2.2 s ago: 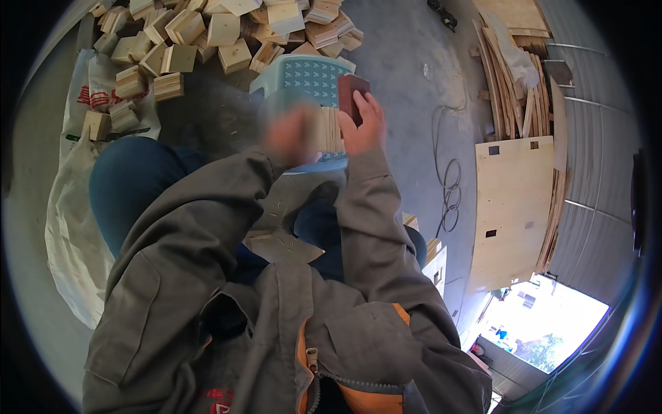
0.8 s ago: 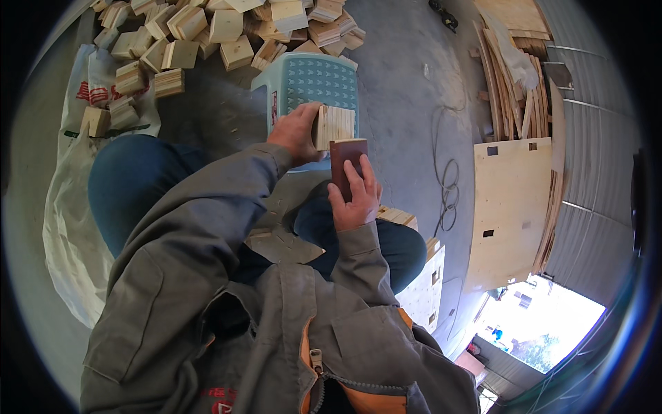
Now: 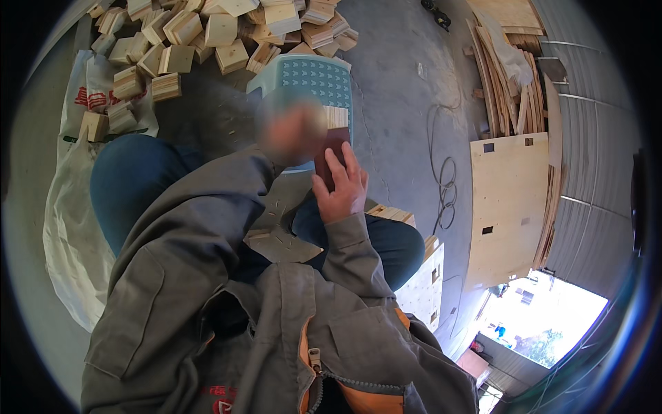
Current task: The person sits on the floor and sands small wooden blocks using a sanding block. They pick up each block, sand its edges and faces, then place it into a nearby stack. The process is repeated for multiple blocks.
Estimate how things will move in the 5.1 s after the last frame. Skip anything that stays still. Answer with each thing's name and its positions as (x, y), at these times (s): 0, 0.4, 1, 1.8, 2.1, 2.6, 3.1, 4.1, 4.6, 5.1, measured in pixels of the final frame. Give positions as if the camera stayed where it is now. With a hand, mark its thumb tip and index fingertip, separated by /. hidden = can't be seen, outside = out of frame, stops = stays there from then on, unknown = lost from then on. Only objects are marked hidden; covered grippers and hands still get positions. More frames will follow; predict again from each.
layered plywood block: (331, 123) hidden hidden (321, 128) (330, 123) (321, 129) (330, 129) (324, 136) (325, 144) (323, 139)
reddish-brown sanding block: (332, 157) (335, 124) (334, 138) (340, 92) (332, 158) (345, 118) (352, 148) (353, 186) (344, 183) (342, 186)
left hand: (317, 136)/(316, 121) (316, 137)/(316, 120) (323, 143)/(320, 114) (319, 153)/(316, 106) (321, 147)/(316, 106) (318, 152)/(316, 108) (316, 152)/(317, 111) (312, 159)/(315, 115) (315, 166)/(317, 135) (317, 164)/(311, 119)
right hand: (318, 178)/(330, 151) (321, 144)/(330, 119) (319, 160)/(330, 133) (326, 111)/(339, 86) (319, 178)/(329, 151) (332, 137)/(344, 112) (335, 166)/(353, 141) (343, 196)/(362, 181) (336, 192)/(353, 178) (335, 194)/(351, 180)

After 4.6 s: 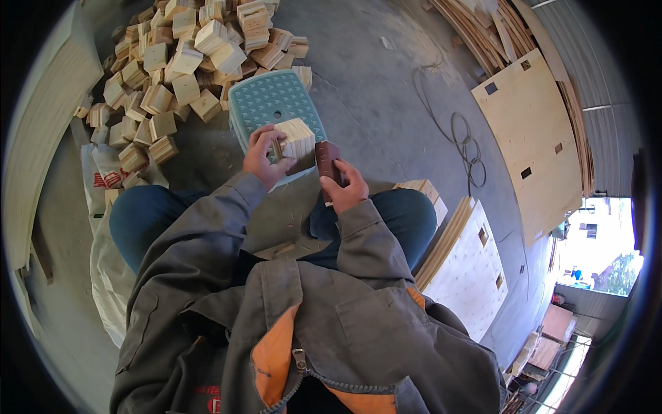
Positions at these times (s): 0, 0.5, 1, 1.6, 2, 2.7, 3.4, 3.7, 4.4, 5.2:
layered plywood block: (293, 142) (293, 139) (284, 129) (281, 130) (286, 128) (286, 126) (286, 123) (282, 130) (289, 123) (287, 120)
reddish-brown sanding block: (328, 170) (328, 174) (324, 164) (293, 99) (309, 126) (289, 91) (296, 147) (285, 94) (295, 155) (293, 149)
left hand: (292, 164)/(281, 137) (294, 162)/(278, 127) (287, 155)/(263, 113) (288, 152)/(267, 115) (288, 152)/(268, 114) unknown
right hand: (323, 181)/(337, 163) (323, 183)/(335, 165) (315, 185)/(328, 156) (289, 118)/(290, 94) (302, 148)/(305, 120) (287, 110)/(286, 87) (293, 168)/(289, 141) (279, 114)/(282, 90) (291, 177)/(287, 149) (290, 170)/(287, 142)

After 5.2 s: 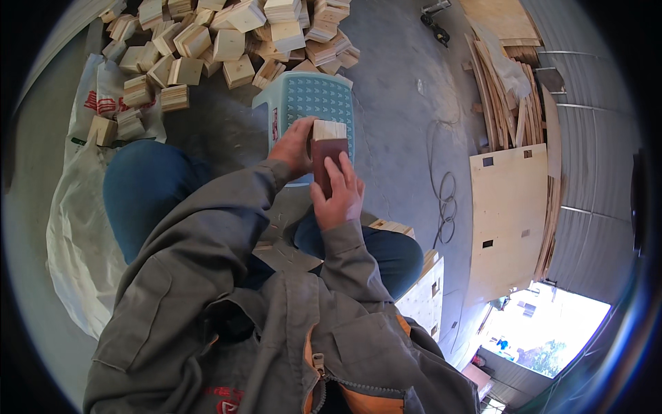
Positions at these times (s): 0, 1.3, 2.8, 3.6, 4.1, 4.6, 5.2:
layered plywood block: (329, 134) (329, 140) (325, 143) (330, 142) (325, 138) (317, 154) (319, 154)
reddish-brown sanding block: (330, 168) (339, 178) (354, 127) (357, 203) (355, 199) stops
left hand: (325, 157)/(317, 118) (319, 158)/(318, 122) (321, 165)/(318, 119) (319, 163)/(318, 119) (310, 155)/(320, 118) (305, 174)/(312, 153) (318, 172)/(321, 166)
right hand: (316, 186)/(328, 159) (323, 195)/(337, 170) (343, 143)/(357, 120) (361, 204)/(362, 192) (358, 200)/(360, 190) (354, 192)/(358, 182) (356, 195)/(362, 186)

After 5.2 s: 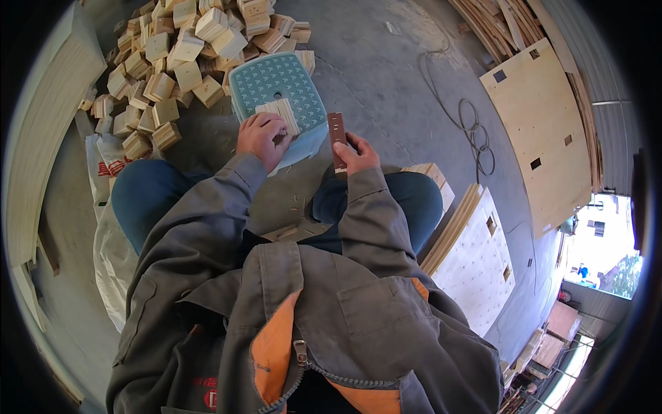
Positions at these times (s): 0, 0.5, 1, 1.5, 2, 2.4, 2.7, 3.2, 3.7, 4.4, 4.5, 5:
reddish-brown sanding block: (338, 144) (336, 144) (328, 137) (330, 118) (315, 135) (318, 110) (310, 125) (316, 140) (299, 87) (305, 94) (306, 94) (314, 148)
left hand: (286, 137)/(284, 129) (281, 122)/(277, 119) (270, 147)/(251, 102) (286, 146)/(266, 105) (288, 140)/(269, 105) (290, 142)/(272, 108) (291, 141)/(273, 111) (290, 141)/(274, 109) (292, 141)/(275, 110) (289, 139)/(271, 103) stops
right hand: (336, 143)/(345, 134) (334, 145)/(344, 134) (319, 152)/(334, 127) (319, 140)/(324, 113) (306, 157)/(309, 130) (306, 134)/(314, 106) (301, 146)/(306, 120) (307, 161)/(308, 134) (293, 111)/(298, 86) (301, 116)/(301, 92) (299, 115)/(302, 91) (309, 174)/(309, 145)

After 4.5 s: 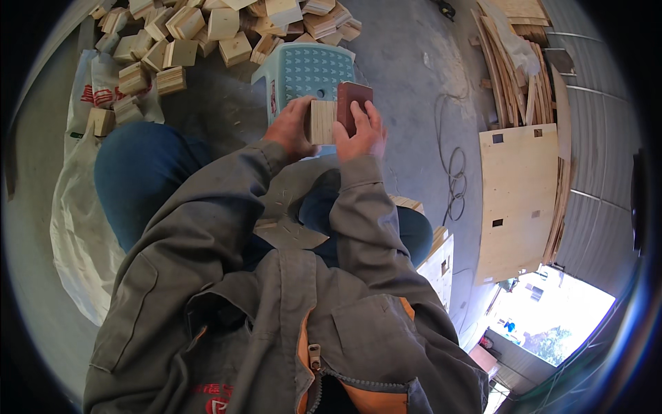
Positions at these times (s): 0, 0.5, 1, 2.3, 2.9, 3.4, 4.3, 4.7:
reddish-brown sanding block: (355, 109) (345, 168) (377, 167) (356, 156) (355, 102) (357, 162) (356, 162) (359, 108)
right hand: (339, 126)/(352, 104) (330, 189)/(343, 163) (363, 176)/(385, 161) (358, 162)/(363, 144) (355, 106)/(361, 90) (359, 169)/(366, 151) (349, 176)/(366, 153) (353, 116)/(365, 99)

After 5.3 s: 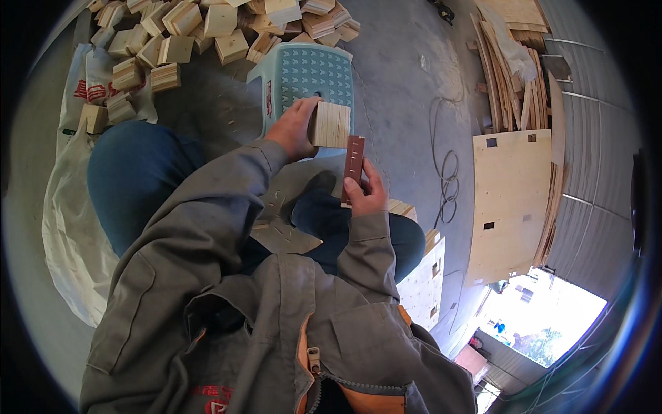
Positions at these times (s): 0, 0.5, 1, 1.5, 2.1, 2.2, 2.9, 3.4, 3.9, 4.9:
reddish-brown sanding block: (354, 171) (358, 103) (343, 156) (348, 101) (333, 162) (332, 159) (363, 129) (355, 174) (356, 173) (349, 167)
left hand: (316, 144)/(320, 101) (316, 145)/(320, 102) (319, 140)/(320, 99) (317, 144)/(319, 98) (325, 143)/(322, 100) (322, 142)/(320, 99) (315, 144)/(319, 101) (320, 144)/(321, 100) (315, 145)/(320, 102) (308, 155)/(305, 101)
right hand: (346, 181)/(361, 160) (347, 115)/(364, 93) (327, 176)/(341, 149) (337, 120)/(347, 96) (319, 186)/(331, 157) (322, 183)/(332, 154) (367, 128)/(374, 116) (359, 174)/(359, 159) (361, 171)/(362, 161) (351, 167)/(356, 158)

